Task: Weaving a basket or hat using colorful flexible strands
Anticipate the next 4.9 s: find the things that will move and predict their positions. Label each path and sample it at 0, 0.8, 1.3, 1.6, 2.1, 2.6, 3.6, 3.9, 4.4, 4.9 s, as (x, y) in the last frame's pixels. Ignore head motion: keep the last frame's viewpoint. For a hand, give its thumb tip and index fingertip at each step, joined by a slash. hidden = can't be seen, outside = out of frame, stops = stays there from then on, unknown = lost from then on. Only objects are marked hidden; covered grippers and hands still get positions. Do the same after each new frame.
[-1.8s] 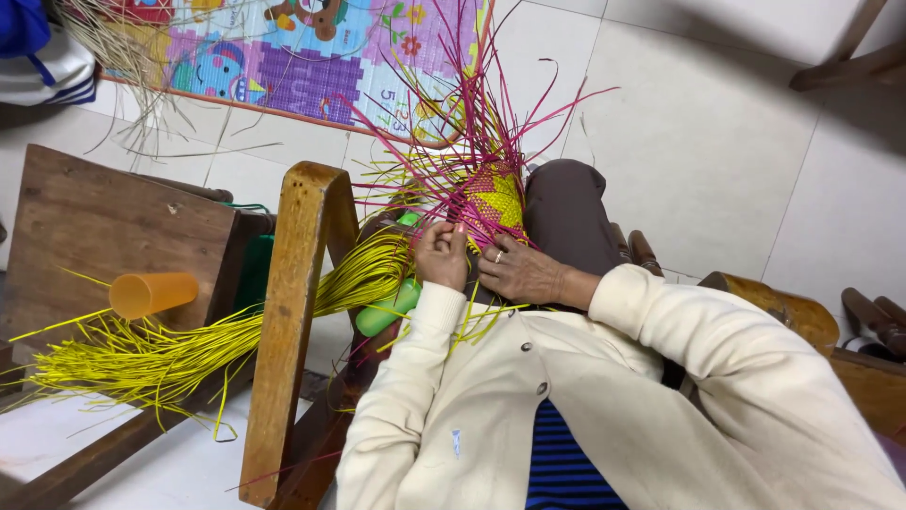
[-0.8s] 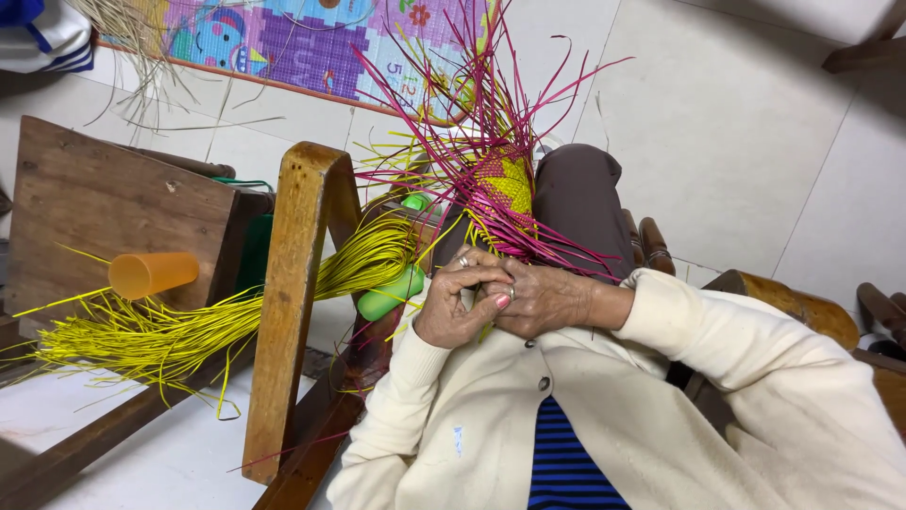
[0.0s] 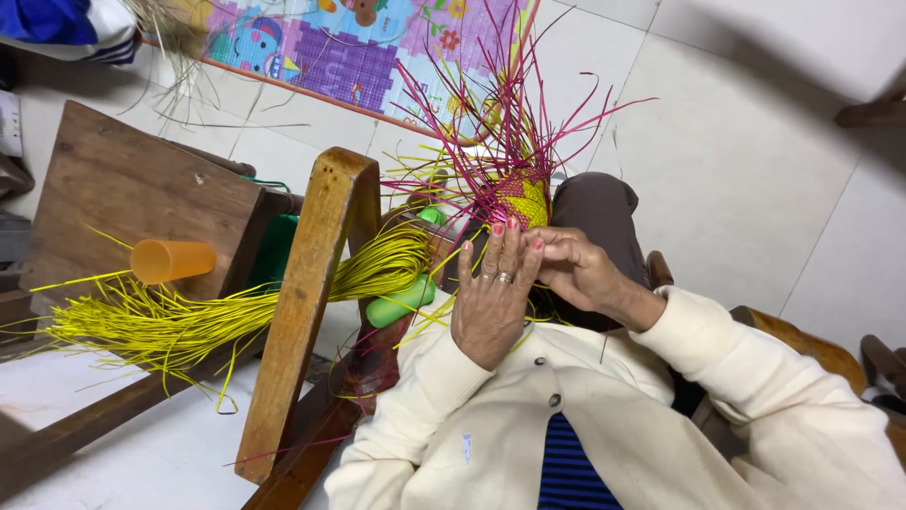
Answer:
pink and yellow woven basket: (518, 201) (518, 201) (518, 201) (518, 201) (518, 201) (513, 198) (530, 183) (528, 187) (518, 204) (511, 207)
left hand: (516, 277)/(541, 238) (527, 286)/(549, 246) (528, 287)/(547, 246) (526, 285)/(547, 245) (527, 288)/(546, 246) (488, 235)/(483, 229) (507, 207)/(509, 203) (517, 188)/(505, 194) (498, 244)/(502, 248) (484, 238)/(489, 243)
right hand: (545, 248)/(510, 240) (516, 290)/(501, 243) (514, 296)/(504, 250) (519, 288)/(501, 241) (515, 284)/(505, 244) (514, 225)/(518, 201) (515, 185)/(510, 195) (463, 244)/(462, 251) (516, 213)/(511, 211) (496, 211)/(486, 217)

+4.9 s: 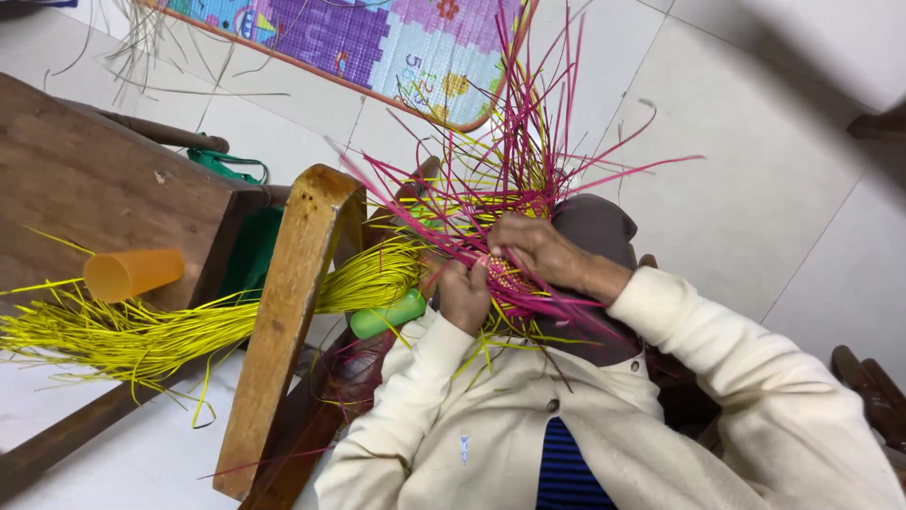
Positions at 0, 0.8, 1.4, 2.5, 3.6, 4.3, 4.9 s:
left hand: (479, 260)/(484, 264) (491, 254)/(496, 262) (484, 256)/(486, 257) (497, 247)/(502, 254) (480, 275)/(484, 268) (482, 273)/(490, 265) (482, 271)/(486, 275)
right hand: (496, 246)/(485, 253) (504, 246)/(496, 249) (476, 228)/(475, 236) (512, 260)/(515, 275) (505, 266)/(508, 253) (474, 263)/(481, 267) (480, 262)/(481, 268)

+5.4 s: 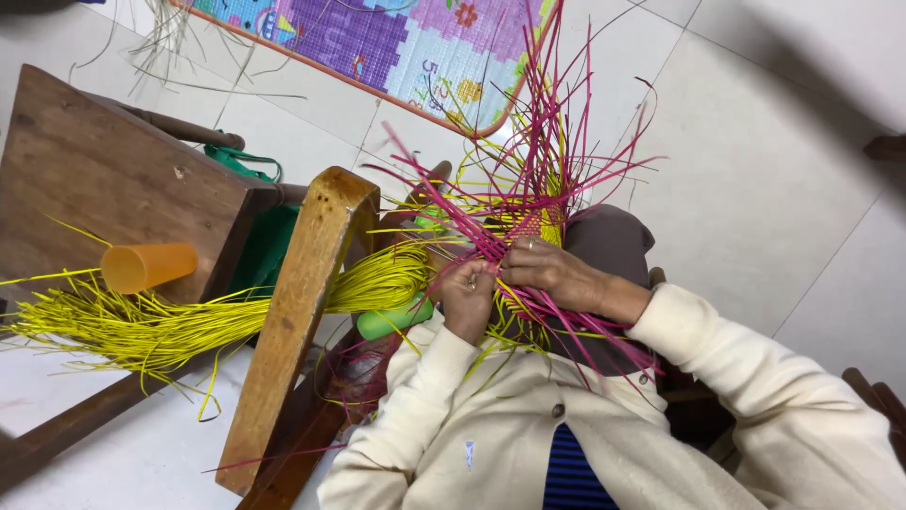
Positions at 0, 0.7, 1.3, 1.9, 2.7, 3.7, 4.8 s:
left hand: (488, 273)/(495, 269) (495, 275)/(498, 280) (497, 266)/(504, 262) (502, 266)/(509, 263) (523, 247)/(519, 247) (515, 253)/(506, 254) (507, 245)/(495, 244)
right hand: (506, 285)/(506, 286) (513, 281)/(506, 284) (514, 269)/(503, 274) (503, 256)/(506, 255) (523, 278)/(527, 274) (516, 246)/(510, 242) (498, 277)/(503, 256)

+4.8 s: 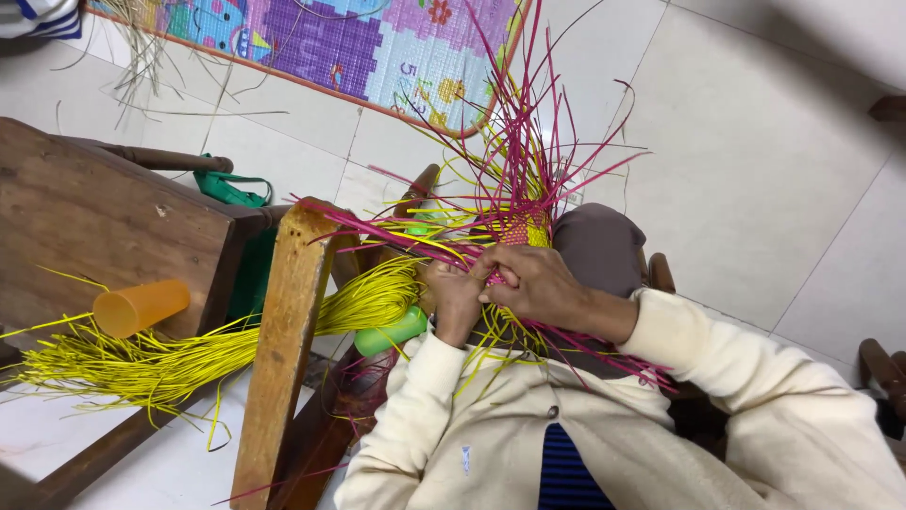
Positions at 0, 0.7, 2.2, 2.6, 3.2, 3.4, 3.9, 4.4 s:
left hand: (495, 254)/(482, 253) (477, 286)/(486, 285) (487, 272)/(494, 270) (488, 279)/(495, 276) (491, 269)/(489, 260) (496, 267)/(503, 271) (495, 260)/(495, 273) (500, 256)/(499, 262)
right hand: (482, 294)/(485, 272) (517, 266)/(496, 256) (497, 282)/(496, 289) (498, 279)/(499, 283) (492, 270)/(490, 273) (500, 268)/(493, 270) (507, 279)/(502, 278) (498, 255)/(501, 256)

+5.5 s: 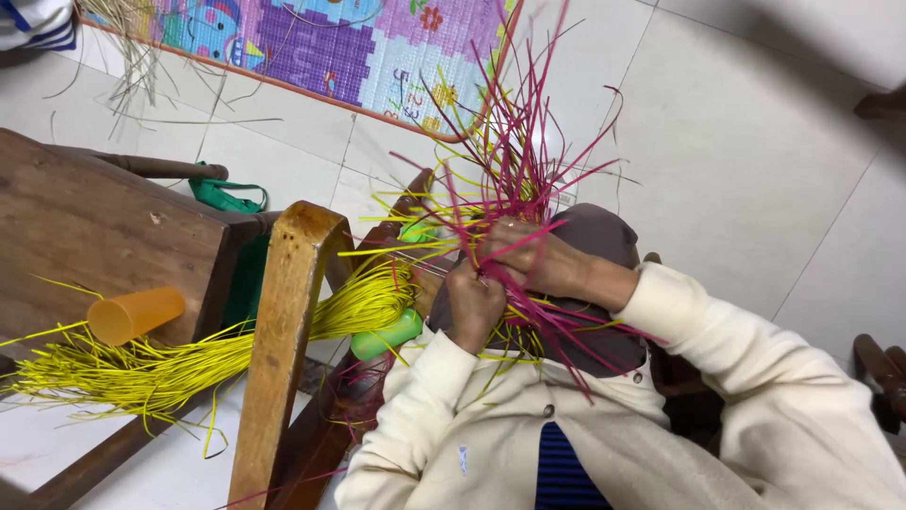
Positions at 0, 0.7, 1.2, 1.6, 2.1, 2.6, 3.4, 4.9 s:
left hand: (488, 270)/(493, 273) (498, 262)/(499, 264) (496, 254)/(491, 253) (498, 253)/(494, 256) (493, 257)/(495, 262) (500, 258)/(499, 253) (478, 268)/(478, 278) (473, 281)/(487, 280)
right hand: (487, 260)/(489, 265) (529, 291)/(523, 300) (551, 337)/(527, 373) (497, 247)/(489, 240) (495, 252)/(483, 255) (497, 254)/(488, 255) (479, 335)/(482, 344) (490, 287)/(474, 285)

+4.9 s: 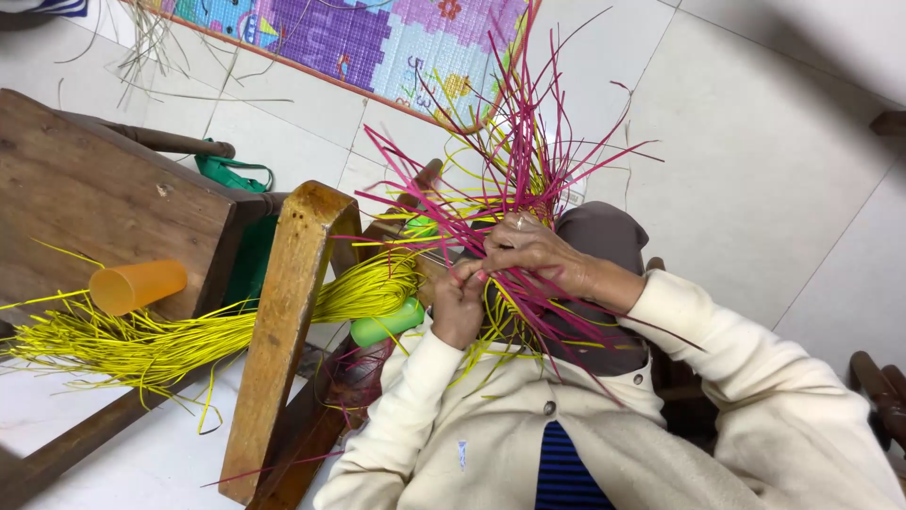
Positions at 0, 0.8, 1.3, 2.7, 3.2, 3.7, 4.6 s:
left hand: (481, 270)/(495, 270) (489, 264)/(497, 266) (485, 262)/(492, 260) (497, 252)/(499, 248) (492, 249)/(496, 241) (498, 250)/(496, 255) (500, 239)/(499, 251)
right hand: (500, 276)/(483, 274) (495, 262)/(492, 260) (496, 266)/(498, 269) (507, 251)/(503, 254) (502, 238)/(504, 236) (510, 244)/(505, 243) (520, 265)/(511, 273)

